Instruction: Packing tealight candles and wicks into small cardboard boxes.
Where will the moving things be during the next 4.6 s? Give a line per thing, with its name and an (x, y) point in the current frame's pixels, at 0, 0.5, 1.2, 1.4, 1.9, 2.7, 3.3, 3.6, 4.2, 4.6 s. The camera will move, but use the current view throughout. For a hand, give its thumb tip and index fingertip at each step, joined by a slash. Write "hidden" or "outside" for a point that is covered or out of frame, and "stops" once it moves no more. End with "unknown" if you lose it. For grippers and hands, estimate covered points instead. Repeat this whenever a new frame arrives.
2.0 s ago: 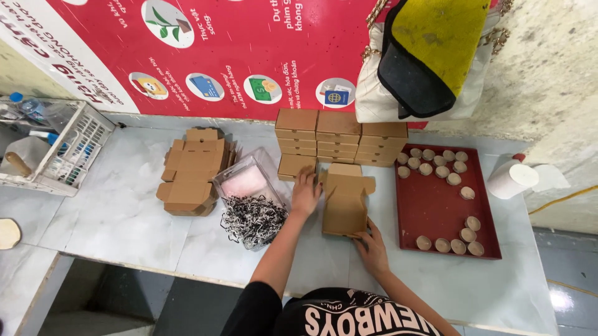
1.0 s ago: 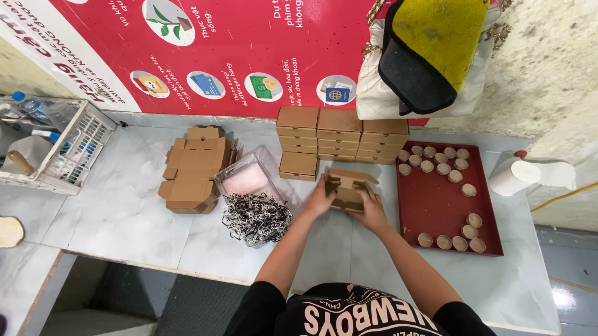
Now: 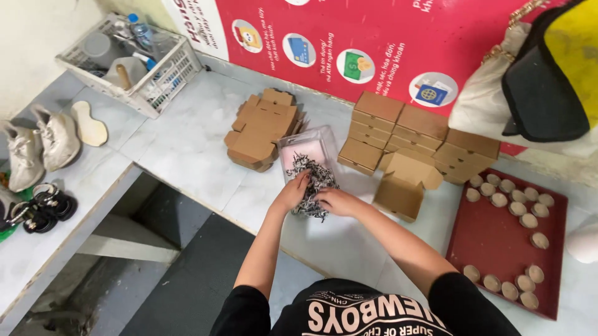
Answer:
clear plastic container: (309, 166) (310, 175) (311, 176) (309, 177) (310, 181) (310, 181) (310, 181) (310, 181) (325, 184) (328, 184)
pile of black and white shredded paper: (312, 187) (308, 177) (311, 186) (314, 191) (316, 199) (313, 197) (310, 197) (310, 196) (326, 198) (326, 199)
left hand: (307, 178)/(309, 171) (301, 205)/(302, 166) (309, 212)/(310, 202) (304, 204)/(302, 197) (312, 208)/(314, 205) (313, 204)/(321, 192) (332, 218)/(325, 209) (338, 219)/(330, 208) (343, 231)/(343, 225) (349, 232)/(346, 225)
right hand: (320, 206)/(314, 201) (317, 191)/(311, 177) (320, 192)/(312, 179) (324, 221)/(325, 214) (333, 199)/(335, 195) (332, 201)/(330, 197) (324, 193)/(319, 186) (317, 192)/(314, 186) (341, 176)/(338, 173) (338, 198)/(335, 191)

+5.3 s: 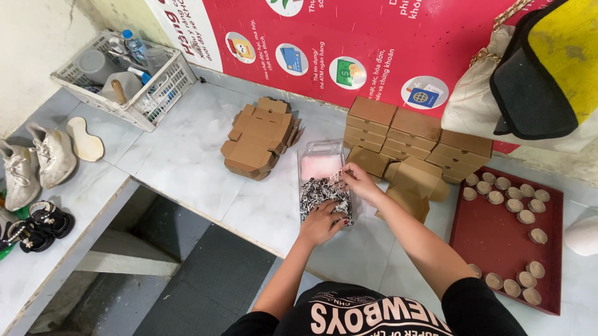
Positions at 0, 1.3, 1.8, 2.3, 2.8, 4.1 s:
tuft of white paper shreds: hidden hidden hidden (339, 191) (348, 175) (348, 177)
left hand: (344, 223)/(344, 218) (315, 192)/(318, 187) (300, 182)/(307, 179) (328, 205)/(329, 195) (327, 204)/(321, 184) (336, 199)/(337, 195)
right hand: (340, 175)/(339, 175) (362, 170)/(362, 172) (337, 197)/(336, 188) (342, 192)/(340, 188) (354, 171)/(348, 171) (350, 173)/(346, 170)

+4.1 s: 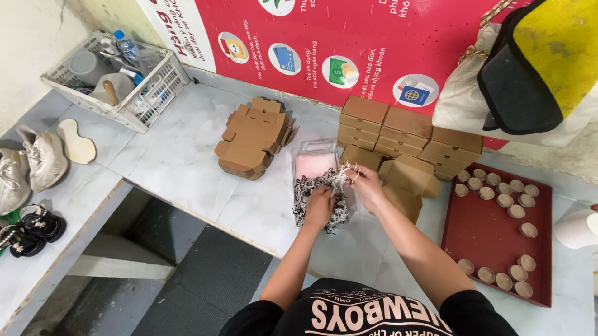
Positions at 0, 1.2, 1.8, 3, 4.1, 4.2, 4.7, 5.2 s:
tuft of white paper shreds: (345, 175) (427, 188) (394, 202) hidden (397, 209) stops
left hand: (333, 197)/(334, 193) (328, 201)/(322, 192) (327, 201)/(323, 192) (333, 207)/(318, 192) (311, 207)/(316, 197) stops
right hand: (347, 171)/(343, 168) (436, 183)/(433, 179) (405, 199)/(399, 191) (373, 201)/(368, 198) (337, 189)/(336, 174) (332, 191)/(332, 178) (339, 187)/(338, 184) (336, 190)/(334, 187)

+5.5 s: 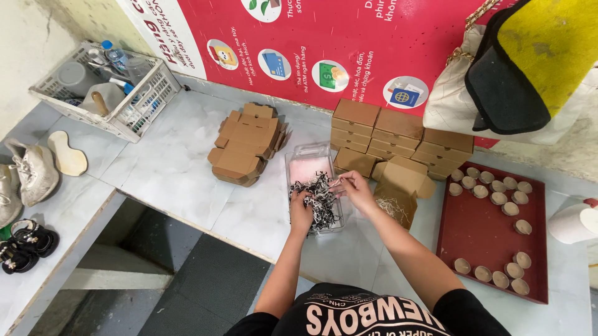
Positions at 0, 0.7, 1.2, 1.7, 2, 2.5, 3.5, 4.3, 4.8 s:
pile of black and white shredded paper: (316, 203) (319, 202) (319, 202) (315, 205) (315, 206) (317, 203) (322, 204) (319, 214) (312, 222)
left hand: (307, 207)/(310, 196) (309, 206)/(311, 195) (309, 207)/(312, 197) (314, 213)/(321, 202) (316, 210)/(325, 198) (323, 206)/(313, 192) (325, 215)/(319, 187) (330, 225)/(331, 204) (316, 233)/(327, 219)
right hand: (342, 180)/(339, 178) (405, 176)/(402, 176) (385, 199)/(380, 189) (325, 185)/(319, 173) (330, 176)/(328, 173) (399, 175)/(397, 175) (401, 219)/(392, 215) (389, 207)/(388, 205) (317, 189)/(311, 174)

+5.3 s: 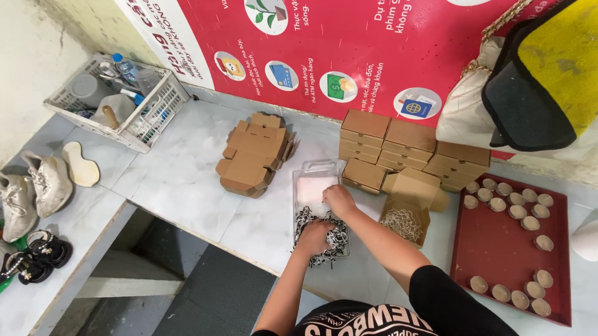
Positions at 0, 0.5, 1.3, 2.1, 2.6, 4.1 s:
pile of black and white shredded paper: (320, 236) (321, 236) (322, 236) (309, 221) stops
small clear plastic bag: (312, 191) (316, 194) (318, 191) (410, 209) (452, 252) (426, 240)
left hand: (328, 249)/(335, 228) (328, 246)/(332, 224) (329, 245)/(332, 225) (318, 229)/(316, 204) (372, 223)/(367, 206) (427, 246)/(424, 245)
right hand: (325, 199)/(327, 200) (330, 192)/(328, 190) (329, 194)/(326, 186) (419, 223)/(419, 215) (462, 262)/(461, 257) (445, 257)/(449, 250)

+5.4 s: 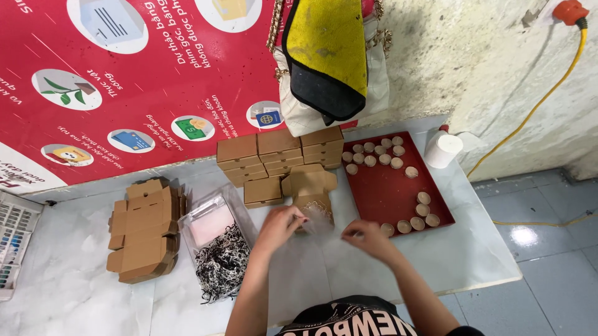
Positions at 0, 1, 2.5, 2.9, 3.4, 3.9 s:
small clear plastic bag: (316, 220) (309, 216) (314, 205) (314, 201) (309, 214) (310, 214)
pair of tealight candles: (395, 228) (384, 213) (317, 209) (314, 204) (309, 213) (310, 214)
left hand: (306, 220)/(301, 218) (297, 218)/(293, 214) (307, 214)/(304, 209) (297, 207)/(296, 204) (291, 214)/(289, 212) (295, 222)/(289, 213)
right hand: (344, 238)/(344, 235) (378, 221)/(383, 208) (329, 213)/(326, 200) (334, 209)/(330, 208) (323, 211)/(326, 212) (326, 220)/(327, 204)

